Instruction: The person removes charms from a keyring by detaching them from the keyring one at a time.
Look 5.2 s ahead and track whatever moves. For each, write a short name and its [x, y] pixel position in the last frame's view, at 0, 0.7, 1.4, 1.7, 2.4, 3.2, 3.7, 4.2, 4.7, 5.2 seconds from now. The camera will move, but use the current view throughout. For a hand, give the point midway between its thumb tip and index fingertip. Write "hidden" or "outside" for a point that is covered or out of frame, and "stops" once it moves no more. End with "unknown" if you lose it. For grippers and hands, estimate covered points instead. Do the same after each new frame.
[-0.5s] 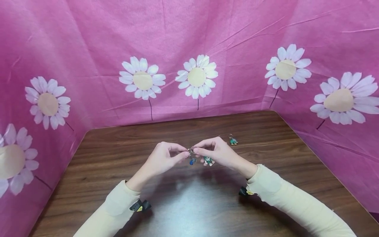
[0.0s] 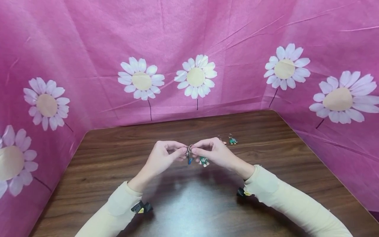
metal keyring with key: [189, 152] [181, 153] [180, 153] [180, 154] [184, 155] [182, 153] [188, 151] [188, 151] [187, 153] [186, 159]
green and white charm: [204, 161] [199, 168] [205, 150] [204, 148] stops
blue charm: [190, 161] [183, 162] [184, 162] [183, 164] [186, 165] [185, 163] [189, 158] [189, 160] [192, 164] [200, 166]
left hand: [191, 151] [183, 148] [183, 149] [184, 150] [187, 152] [186, 148] [189, 147] [189, 147] [189, 148] [190, 155]
right hand: [194, 152] [193, 160] [202, 141] [202, 138] [202, 140] [199, 135] [193, 158] [192, 162] [193, 164] [194, 165]

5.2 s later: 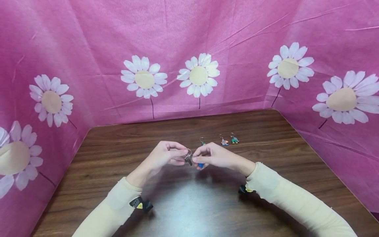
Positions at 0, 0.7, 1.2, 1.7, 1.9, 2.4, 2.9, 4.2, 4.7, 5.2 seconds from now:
right hand: [196, 163] [196, 158] [195, 158] [196, 159] [195, 157] [195, 157] [194, 157] [198, 153] stops

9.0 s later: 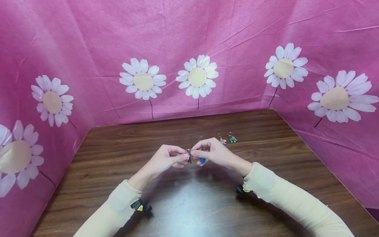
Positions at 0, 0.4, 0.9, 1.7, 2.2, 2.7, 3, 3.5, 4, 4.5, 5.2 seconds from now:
metal keyring with key: [189, 155] [189, 155] [189, 150] [190, 152] [187, 148] [185, 149] [179, 147] [177, 152] stops
blue charm: [203, 160] [203, 160] [203, 160] [204, 158] [204, 157] [201, 153] [195, 146] [189, 155] stops
left hand: [192, 157] [192, 156] [191, 150] [191, 150] [187, 145] [185, 146] [181, 144] [178, 151] [177, 149] [175, 147] [175, 146]
right hand: [195, 155] [195, 155] [195, 152] [196, 151] [196, 151] [197, 146] [194, 140] [187, 146] stops

